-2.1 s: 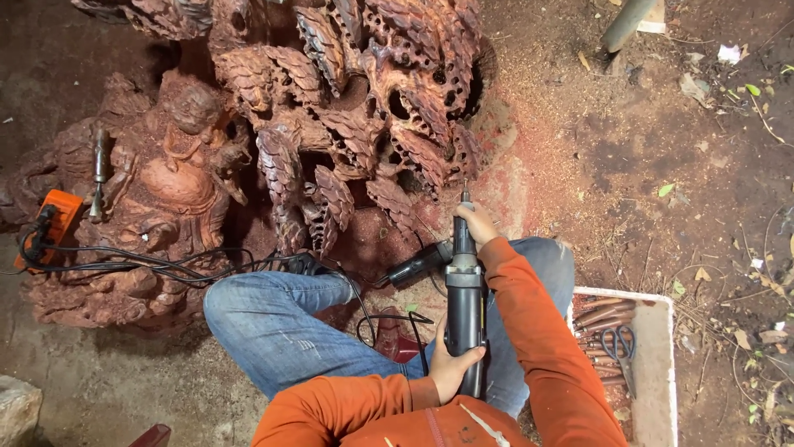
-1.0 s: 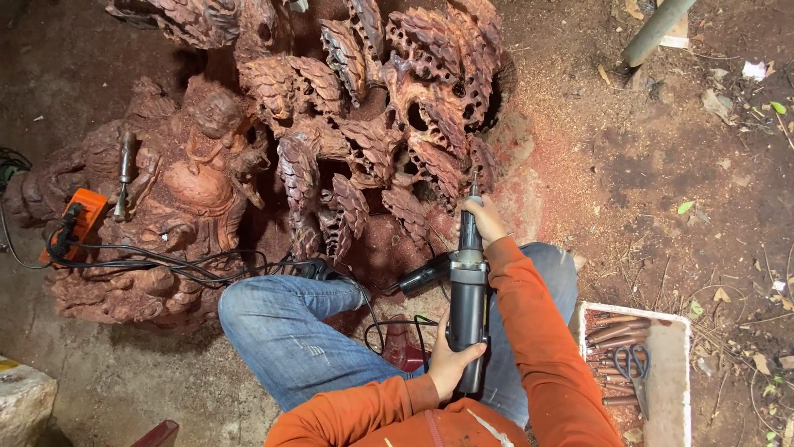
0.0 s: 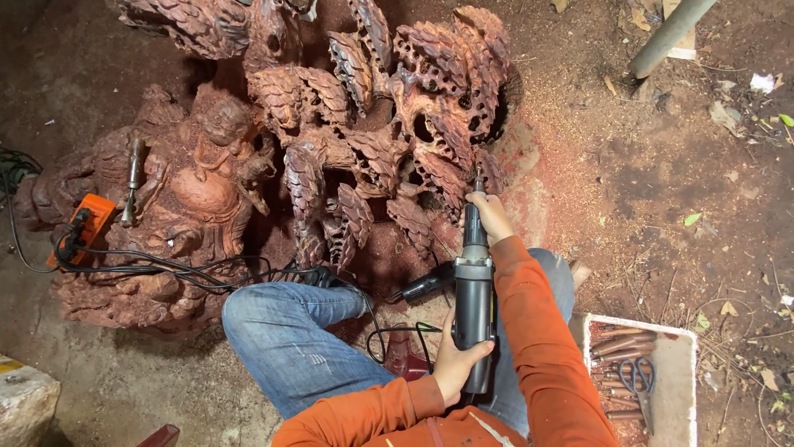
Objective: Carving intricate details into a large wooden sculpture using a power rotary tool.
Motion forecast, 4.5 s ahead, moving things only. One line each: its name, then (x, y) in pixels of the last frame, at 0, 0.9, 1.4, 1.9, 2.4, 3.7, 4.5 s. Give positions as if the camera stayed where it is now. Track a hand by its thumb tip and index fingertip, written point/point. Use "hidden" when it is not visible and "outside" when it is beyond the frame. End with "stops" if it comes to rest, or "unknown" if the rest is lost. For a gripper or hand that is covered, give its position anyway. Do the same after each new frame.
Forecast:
large black and grey rotary grinder: (474, 289) (478, 285) (498, 296) (517, 293) (512, 290) (510, 301) (523, 294)
left hand: (487, 349)/(456, 307) (493, 345)/(460, 305) (513, 363)/(498, 333) (542, 355)/(532, 331) (541, 348)/(529, 329) (544, 352)/(541, 350) (556, 352)/(548, 336)
right hand: (470, 195)/(467, 204) (468, 193)/(471, 198) (485, 202)/(488, 197) (481, 205)/(486, 200) (477, 204)/(478, 204) (479, 218)/(474, 223) (484, 207)/(483, 210)

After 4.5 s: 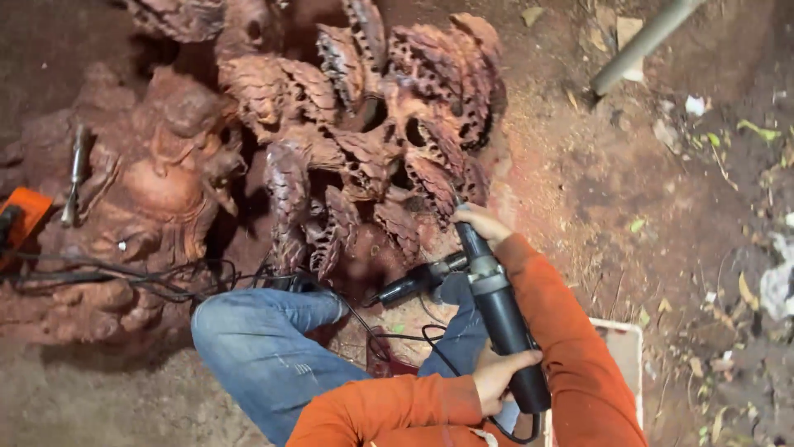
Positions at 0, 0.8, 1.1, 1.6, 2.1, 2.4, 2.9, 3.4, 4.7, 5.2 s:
large black and grey rotary grinder: (496, 302) (500, 305) (502, 303) (505, 297) (509, 294) (509, 295) (512, 308) (494, 287) (403, 267) (398, 264)
left hand: (533, 358)/(523, 342) (538, 360)/(520, 343) (538, 356)/(521, 341) (544, 352)/(526, 335) (551, 346)/(535, 332) (552, 346)/(538, 333) (552, 361)/(531, 346) (503, 357)/(475, 319) (414, 350)/(381, 282) (401, 348)/(374, 279)
right hand: (455, 215)/(454, 218) (457, 220)/(458, 220) (458, 219)/(459, 218) (457, 213)/(460, 219) (457, 213)/(458, 217) (456, 215)/(458, 219) (461, 225)/(462, 225) (482, 184)/(479, 170) (405, 181)/(395, 180) (405, 180)/(396, 177)

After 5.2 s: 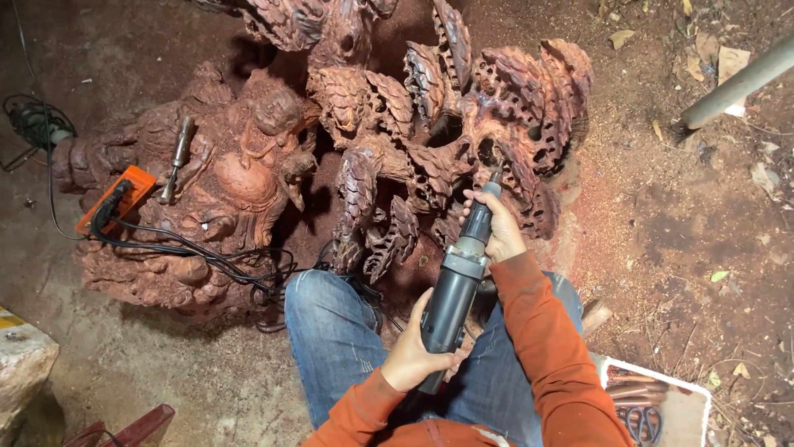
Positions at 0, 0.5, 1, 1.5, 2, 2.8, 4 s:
left hand: (452, 361)/(434, 288) (451, 353)/(430, 283) (438, 350)/(423, 279) (445, 351)/(429, 281) (438, 345)/(425, 276) (434, 342)/(421, 276) (428, 349)/(418, 277)

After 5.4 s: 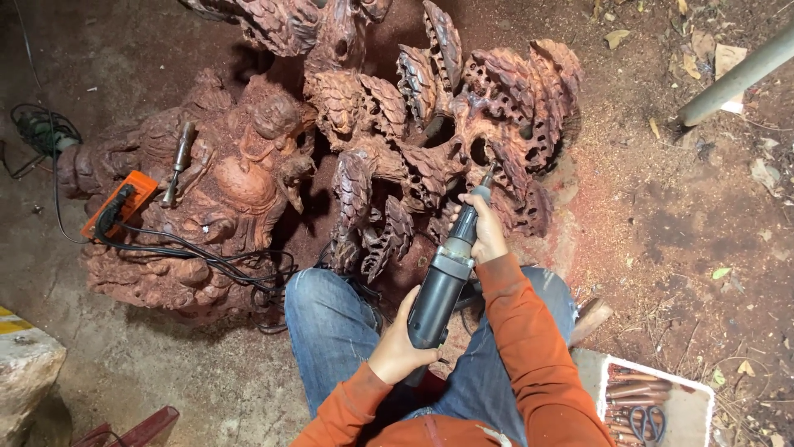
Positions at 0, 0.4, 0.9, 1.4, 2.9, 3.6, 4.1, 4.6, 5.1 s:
large black and grey rotary grinder: (447, 276) (444, 280) (441, 277) (440, 278) (423, 278) (407, 268) (407, 276) (404, 288) (380, 253)
left hand: (436, 356)/(419, 287) (438, 358)/(418, 291) (436, 354)/(415, 286) (437, 356)/(416, 288) (415, 360)/(399, 288) (396, 346)/(384, 267) (398, 358)/(379, 282) (398, 370)/(379, 293) (338, 324)/(361, 239)
right hand: (466, 198)/(462, 196) (460, 197)/(457, 201) (458, 193)/(455, 195) (454, 195)/(452, 197) (446, 200)/(442, 202) (440, 189)/(434, 190) (435, 196)/(429, 199) (436, 199)/(428, 203) (438, 190)/(433, 191)

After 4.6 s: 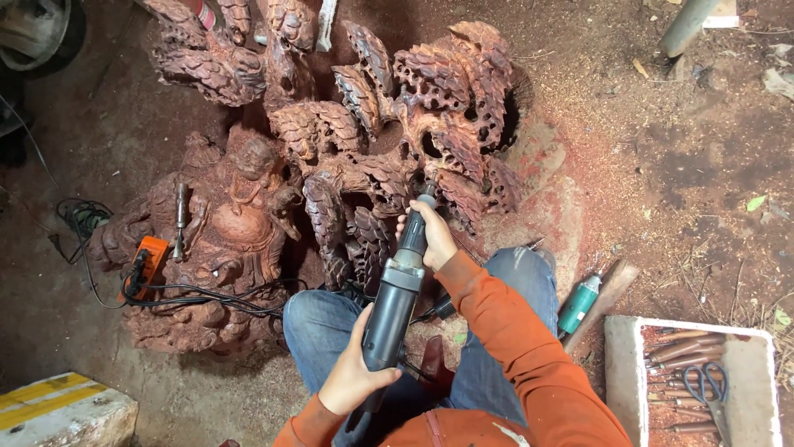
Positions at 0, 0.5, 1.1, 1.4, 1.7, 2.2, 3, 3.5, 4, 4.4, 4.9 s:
large black and grey rotary grinder: (396, 296) (361, 268) (367, 247) (374, 251) (374, 262) (379, 257) (385, 260) (378, 263) (374, 267) (367, 270) (370, 252)
left hand: (395, 376)/(372, 304) (321, 343)/(335, 260) (340, 306)/(349, 226) (349, 315)/(358, 230) (350, 336)/(355, 245) (364, 324)/(362, 238) (386, 322)/(374, 237) (371, 333)/(365, 243) (360, 347)/(357, 253) (351, 347)/(349, 254) (366, 310)/(364, 227)
right hand: (414, 203)/(410, 208) (414, 194)/(410, 197) (428, 185)/(425, 191) (429, 186)/(424, 192) (423, 190)/(418, 195) (424, 187)/(420, 193) (420, 190)/(414, 194) (417, 192)/(410, 196) (414, 194)/(408, 197) (409, 195)/(402, 196) (418, 186)/(411, 191)

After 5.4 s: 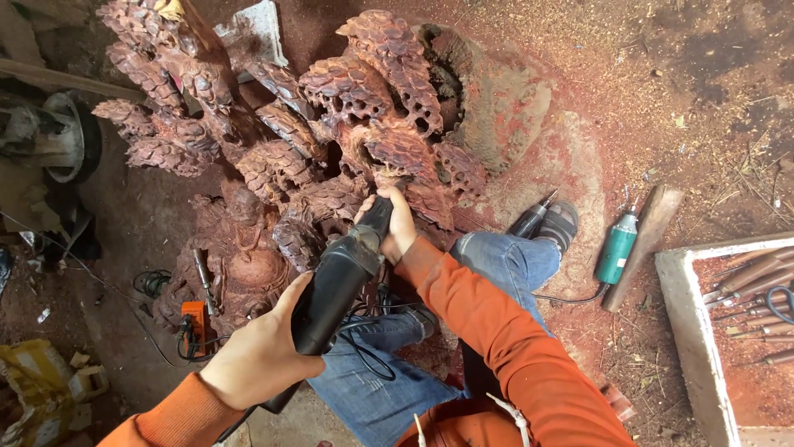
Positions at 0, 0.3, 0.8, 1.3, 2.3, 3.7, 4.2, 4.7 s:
large black and grey rotary grinder: (336, 282) (334, 276) (349, 279) (359, 295) (426, 297) (412, 295) stops
left hand: (312, 368)/(307, 272) (300, 359)/(304, 268) (318, 360)/(317, 267) (334, 390)/(327, 296) (440, 383)/(403, 318) (419, 382)/(385, 314) stops
right hand: (383, 188)/(378, 196) (387, 188)/(382, 196) (394, 183)/(391, 190) (397, 195)/(395, 201) (406, 201)/(411, 202) (404, 200)/(406, 196) (402, 195)/(402, 197) (408, 198)/(405, 195)

